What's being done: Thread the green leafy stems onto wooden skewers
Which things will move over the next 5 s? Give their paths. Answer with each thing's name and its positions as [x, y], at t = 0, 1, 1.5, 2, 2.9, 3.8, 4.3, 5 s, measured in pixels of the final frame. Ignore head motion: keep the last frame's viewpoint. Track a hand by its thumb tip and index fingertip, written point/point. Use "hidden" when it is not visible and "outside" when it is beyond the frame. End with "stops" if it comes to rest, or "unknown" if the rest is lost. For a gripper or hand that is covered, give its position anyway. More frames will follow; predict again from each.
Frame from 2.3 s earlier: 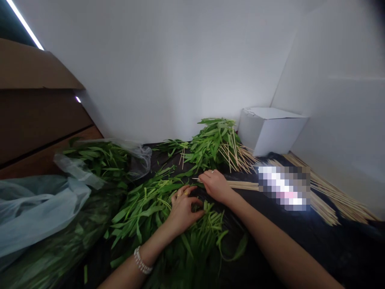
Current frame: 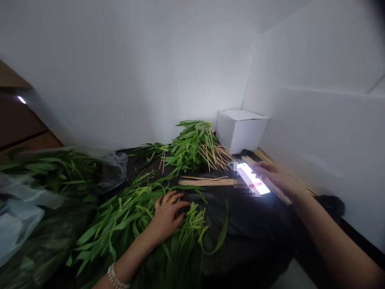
smartphone with lit screen: [252, 179] hidden hidden [248, 171] [248, 170] [252, 174] stops

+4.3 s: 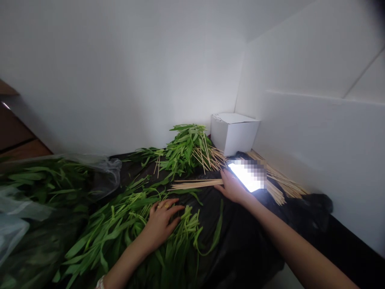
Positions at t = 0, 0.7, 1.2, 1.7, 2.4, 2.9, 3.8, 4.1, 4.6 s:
wooden skewer: hidden [197, 177] [193, 178] [182, 179] [183, 181] [183, 177] [176, 187] stops
green leafy stem: hidden hidden hidden hidden [170, 220] [138, 208] [149, 212] stops
left hand: [176, 217]/[184, 209] [177, 216]/[182, 209] [168, 204]/[173, 202] [169, 211]/[174, 209] [173, 208]/[173, 207] [120, 181]/[122, 184] [148, 191]/[149, 188] stops
right hand: [215, 185]/[219, 171] [193, 179]/[192, 181] [190, 178]/[190, 181] [181, 180]/[179, 183] [180, 183]/[179, 184] [181, 180]/[177, 178] [174, 189]/[167, 186] stops

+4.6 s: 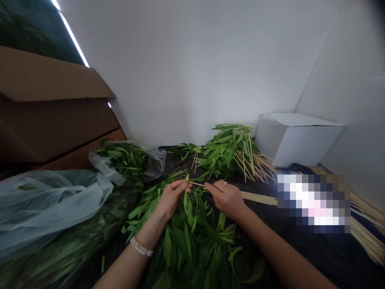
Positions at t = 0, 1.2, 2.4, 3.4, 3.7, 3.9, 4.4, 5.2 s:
wooden skewer: [217, 188] [225, 198] [257, 168] [232, 178] [228, 179] [221, 183] [221, 191] [218, 187]
green leafy stem: [188, 205] [189, 210] hidden [215, 199] [213, 199] [213, 201] stops
left hand: [190, 183]/[190, 181] [195, 190]/[196, 190] [192, 194]/[199, 188] [204, 196]/[204, 198] [201, 190]/[200, 193] [206, 195]/[203, 197] [206, 195]/[208, 199] [188, 181]/[189, 178]
right hand: [213, 190]/[205, 184] [209, 195]/[201, 190] [259, 163]/[254, 157] [228, 178]/[219, 171] [223, 181]/[216, 171] [217, 187]/[209, 175] [210, 192]/[204, 185] [218, 187]/[209, 180]

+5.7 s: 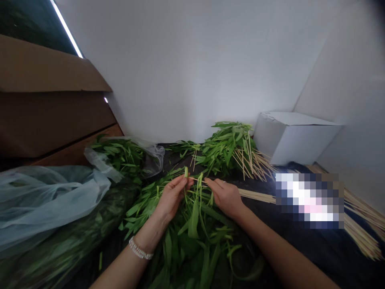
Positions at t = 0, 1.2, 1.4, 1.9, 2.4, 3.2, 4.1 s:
wooden skewer: [217, 186] [223, 191] [223, 191] [221, 189] stops
green leafy stem: [185, 193] [186, 197] [186, 197] [193, 193] [193, 193] [191, 194] [191, 196]
green leafy stem: hidden hidden hidden hidden hidden [183, 184] [186, 191]
left hand: [190, 179]/[190, 176] [192, 181]/[191, 180] [193, 183]/[192, 182] [190, 183]/[194, 181] [202, 192]/[202, 189] [187, 178]/[188, 175] [189, 180]/[188, 177]

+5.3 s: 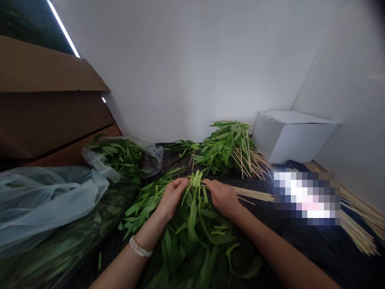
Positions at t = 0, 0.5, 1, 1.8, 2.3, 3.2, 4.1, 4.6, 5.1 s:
wooden skewer: [218, 189] [229, 177] [229, 178] [216, 187] [215, 187] [221, 191] [221, 191] [206, 178] [226, 156]
green leafy stem: [196, 202] [207, 187] [207, 187] [194, 202] [194, 203] [193, 203] [193, 203] [185, 199] [192, 129]
green leafy stem: [191, 195] [204, 175] [204, 175] [189, 194] [189, 195] [190, 196] [190, 197] [182, 197] [190, 129]
green leafy stem: [187, 193] [201, 173] [202, 173] [186, 192] [186, 193] [188, 195] [188, 196] [180, 197] [189, 131]
green leafy stem: hidden hidden hidden [181, 191] [182, 192] [184, 193] [185, 196] [177, 195] [188, 132]
left hand: [189, 179]/[191, 182] [208, 210]/[215, 205] [208, 205]/[208, 204] [187, 180]/[186, 174] [189, 181]/[187, 175] [189, 180]/[188, 178] [190, 183]/[190, 180] [186, 178]/[185, 176] [183, 177]/[183, 168]
right hand: [212, 187]/[204, 181] [226, 175]/[220, 169] [226, 176]/[220, 170] [212, 186]/[205, 180] [212, 187]/[204, 181] [211, 189]/[203, 182] [211, 190]/[202, 184] [215, 183]/[207, 176] [231, 167]/[226, 167]

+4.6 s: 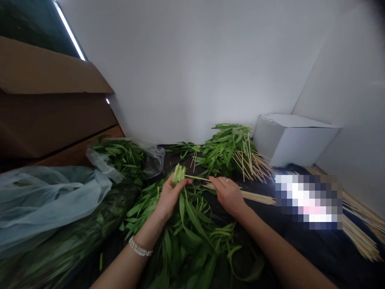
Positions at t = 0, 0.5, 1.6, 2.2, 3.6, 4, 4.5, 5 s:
wooden skewer: [208, 180] [228, 158] [249, 150] stops
green leafy stem: [186, 201] [194, 131] [228, 136] hidden hidden hidden hidden hidden
green leafy stem: [183, 198] [193, 131] [227, 136] hidden hidden hidden hidden hidden
green leafy stem: [182, 198] [191, 133] [227, 136] hidden hidden hidden hidden hidden
green leafy stem: [179, 197] [190, 134] [226, 136] hidden hidden hidden hidden hidden
wooden skewer: hidden hidden hidden [230, 190] [214, 195] [216, 195] [221, 193] [219, 190]
green leafy stem: hidden hidden hidden hidden [177, 210] [178, 209] [180, 205] [182, 202]
left hand: [188, 180]/[187, 178] [185, 178]/[185, 170] [192, 183]/[195, 179] [196, 191]/[204, 182] [183, 177]/[187, 183] [185, 178]/[192, 182] [195, 184]/[198, 188] [189, 182]/[192, 179]
right hand: [216, 185]/[209, 178] [232, 170]/[228, 169] [249, 164]/[251, 156] [223, 183]/[223, 186] [202, 196]/[201, 194] [205, 194]/[202, 191] [204, 193]/[207, 178] [205, 189]/[209, 178]

